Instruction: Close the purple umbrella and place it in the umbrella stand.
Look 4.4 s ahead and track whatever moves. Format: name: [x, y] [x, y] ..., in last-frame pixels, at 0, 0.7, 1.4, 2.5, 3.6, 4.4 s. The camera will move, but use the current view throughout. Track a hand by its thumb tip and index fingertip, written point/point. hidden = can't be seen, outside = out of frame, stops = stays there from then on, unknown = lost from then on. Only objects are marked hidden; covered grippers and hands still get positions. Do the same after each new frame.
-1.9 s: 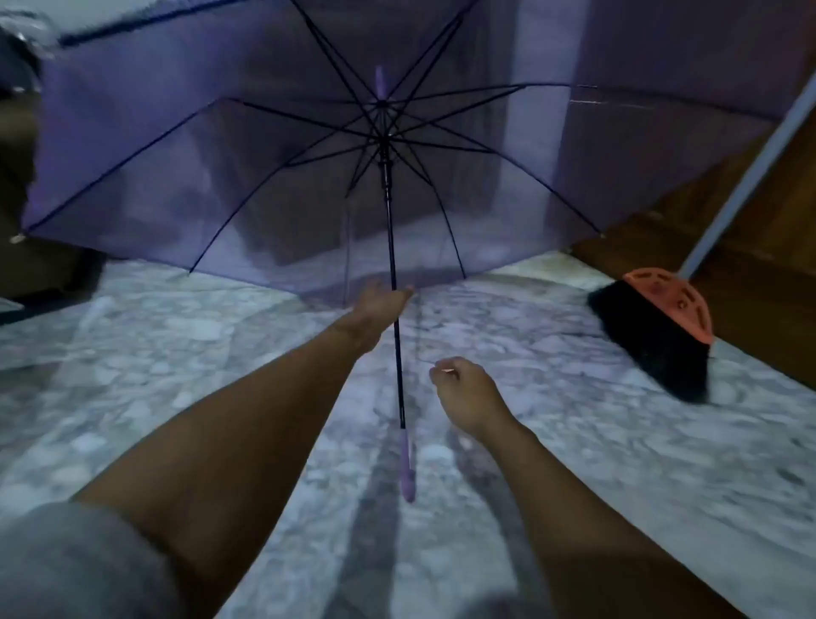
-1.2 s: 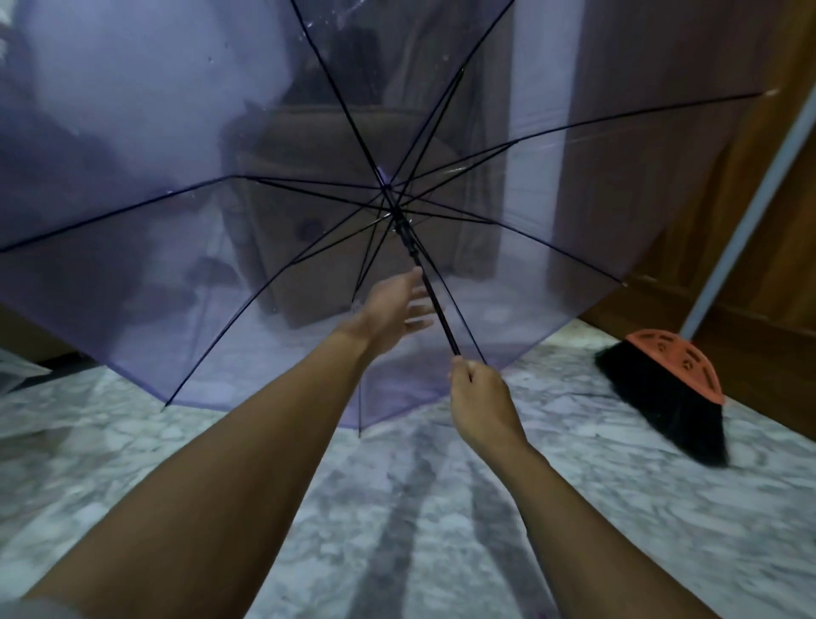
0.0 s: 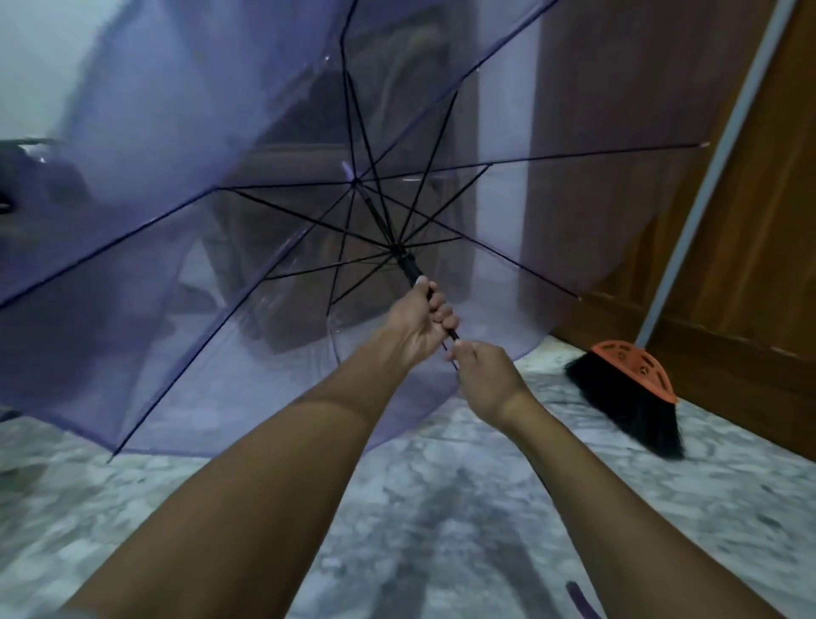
purple umbrella: [376, 219] [363, 229] [405, 203] [461, 255] [427, 294] outside
left hand: [425, 282]/[434, 294] [419, 284]/[428, 297] [435, 257]/[446, 269] [501, 319]/[501, 344] [435, 252]/[437, 241] unknown
right hand: [458, 339]/[446, 360] [455, 335]/[458, 371] [465, 315]/[476, 367] [535, 312]/[535, 360] [544, 263]/[547, 281] unknown

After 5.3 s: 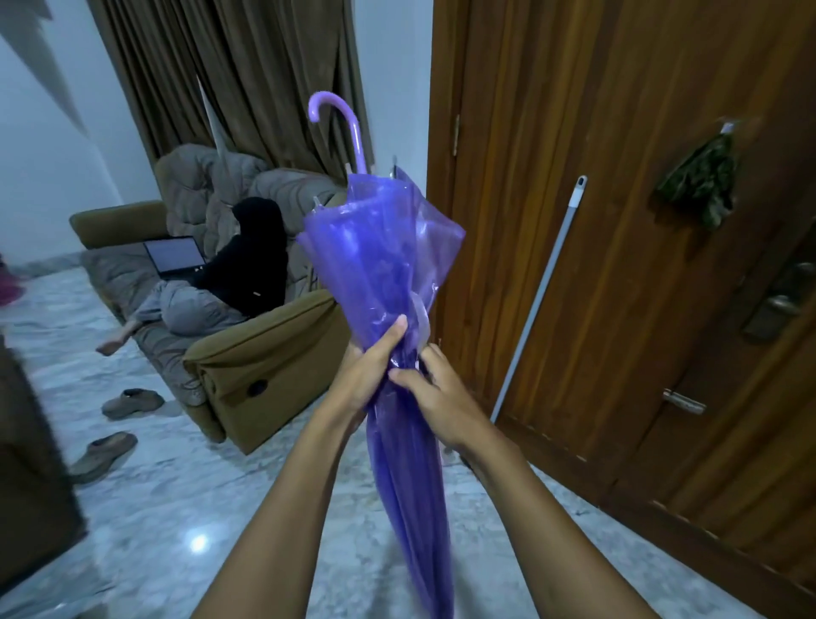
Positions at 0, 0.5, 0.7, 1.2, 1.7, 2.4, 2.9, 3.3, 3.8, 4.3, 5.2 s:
purple umbrella: [395, 351] [374, 354] [377, 354] [359, 371] [400, 362] [391, 320] [374, 351] [366, 359] [356, 356] [370, 361] [377, 340]
left hand: [404, 323]/[406, 316] [380, 314]/[367, 305] [383, 320]/[370, 311] [353, 324]/[382, 333] [401, 305]/[413, 315] [415, 344]/[399, 304] [380, 338]/[378, 313] [374, 341]/[368, 319] [363, 352]/[361, 329] [369, 358]/[390, 347] [405, 375]/[379, 330]
right hand: [390, 368]/[386, 359] [418, 312]/[419, 325] [389, 334]/[393, 346] [414, 335]/[412, 353] [404, 310]/[416, 324] [412, 298]/[418, 305] [415, 310]/[411, 292] [407, 329]/[410, 310] [428, 307]/[427, 321] [398, 321]/[385, 328] [395, 324]/[382, 335]

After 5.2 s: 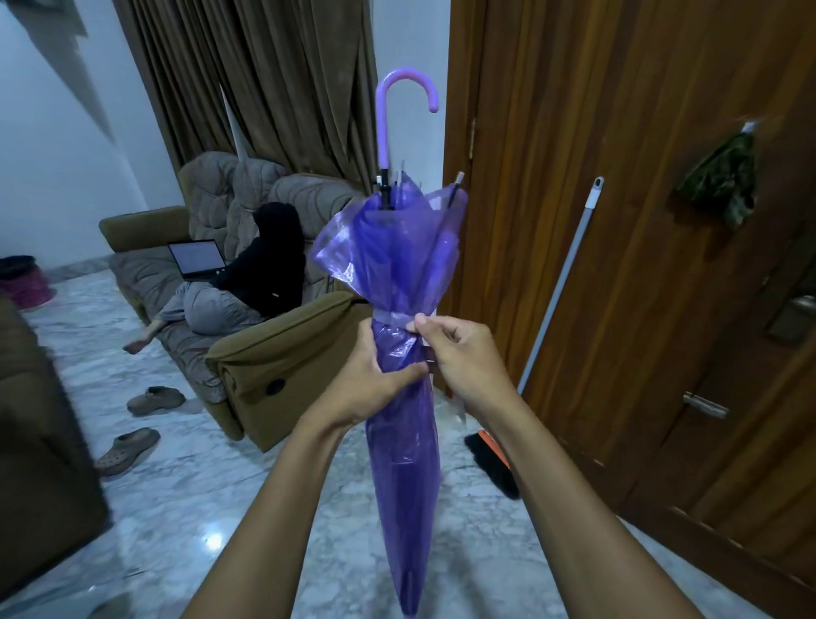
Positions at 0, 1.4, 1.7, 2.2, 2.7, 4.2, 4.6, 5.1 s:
purple umbrella: [399, 332] [386, 326] [389, 327] [400, 327] [404, 320] [415, 325] [393, 305] [392, 329]
left hand: [426, 366]/[400, 323] [405, 358]/[401, 330] [395, 356]/[403, 332] [400, 353]/[408, 306] [407, 349]/[396, 308] [420, 370]/[397, 322] [416, 360]/[405, 310] [402, 373]/[384, 325]
right hand: [417, 316]/[405, 327] [418, 316]/[408, 329] [410, 312]/[412, 325] [417, 302]/[417, 316] [431, 302]/[428, 304] [428, 319]/[429, 327] [412, 315]/[399, 314] [406, 327]/[404, 322]

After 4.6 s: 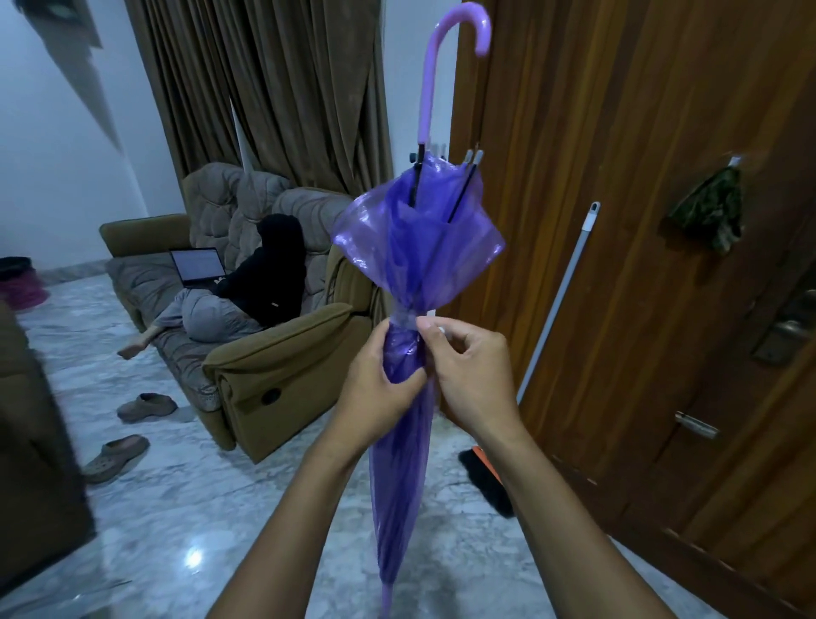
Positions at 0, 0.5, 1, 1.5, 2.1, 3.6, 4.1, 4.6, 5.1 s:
purple umbrella: [408, 313] [407, 335] [409, 339] [401, 336] [404, 351] [420, 347] [423, 342] [426, 353] [432, 355]
left hand: [428, 366]/[419, 318] [416, 377]/[399, 332] [412, 373]/[404, 337] [412, 367]/[418, 344] [410, 374]/[421, 346] [423, 371]/[437, 343] [429, 365]/[447, 343] [422, 360]/[422, 334] [428, 363]/[437, 345]
right hand: [427, 323]/[413, 321] [421, 334]/[419, 329] [426, 331]/[423, 329] [417, 329]/[413, 332] [422, 341]/[404, 338] [429, 330]/[404, 341] [433, 334]/[436, 331] [438, 341]/[422, 337] [440, 343]/[429, 351]

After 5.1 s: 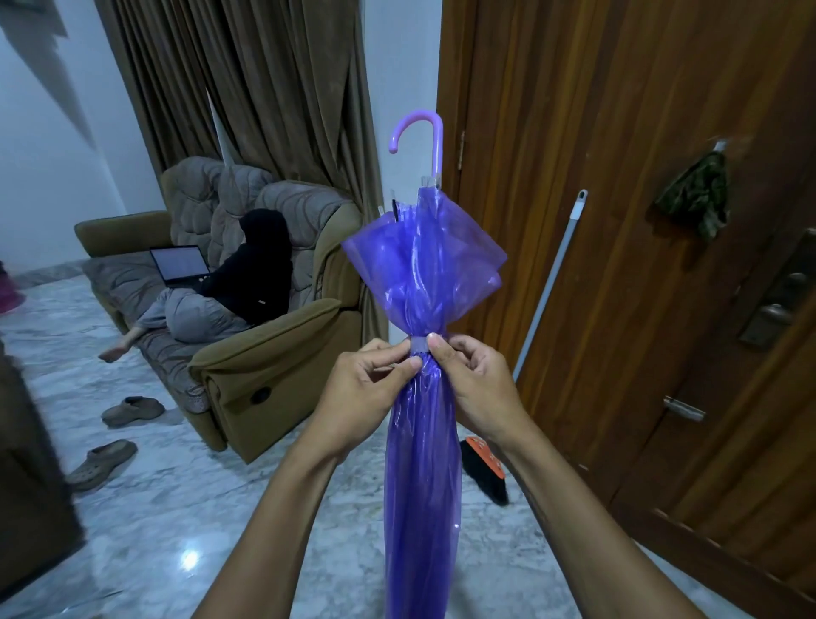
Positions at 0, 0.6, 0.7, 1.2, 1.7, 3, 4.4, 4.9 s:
purple umbrella: [423, 352] [566, 348] [623, 356] outside outside outside outside outside
left hand: [419, 361]/[427, 342] [557, 408]/[545, 370] [612, 421]/[604, 388] outside outside outside outside outside
right hand: [431, 340]/[420, 348] [553, 334]/[558, 339] [602, 345]/[618, 336] outside outside outside outside outside

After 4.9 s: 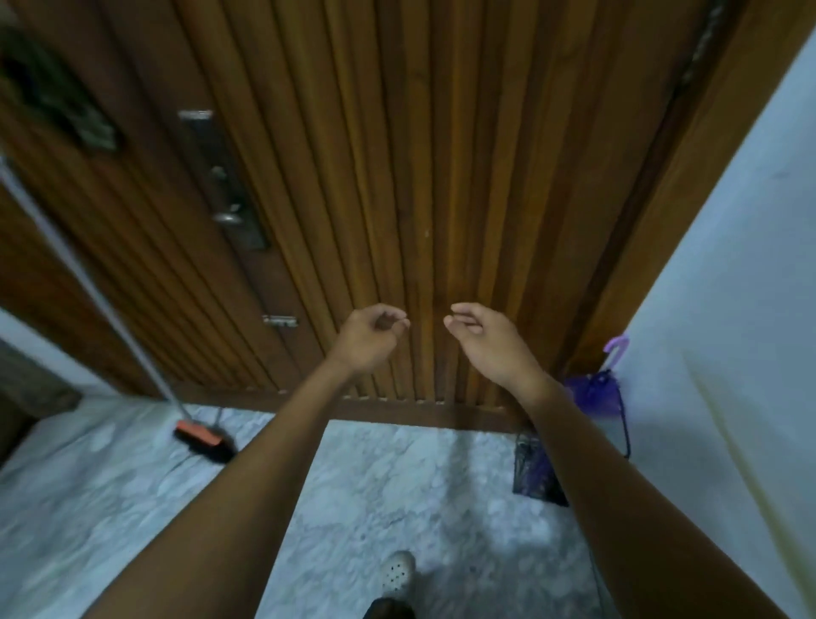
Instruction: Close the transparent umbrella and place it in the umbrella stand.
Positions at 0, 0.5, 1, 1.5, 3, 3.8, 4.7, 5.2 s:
left hand: [406, 321]/[409, 319] outside unknown
right hand: [446, 321]/[447, 310] outside/[6, 504] unknown

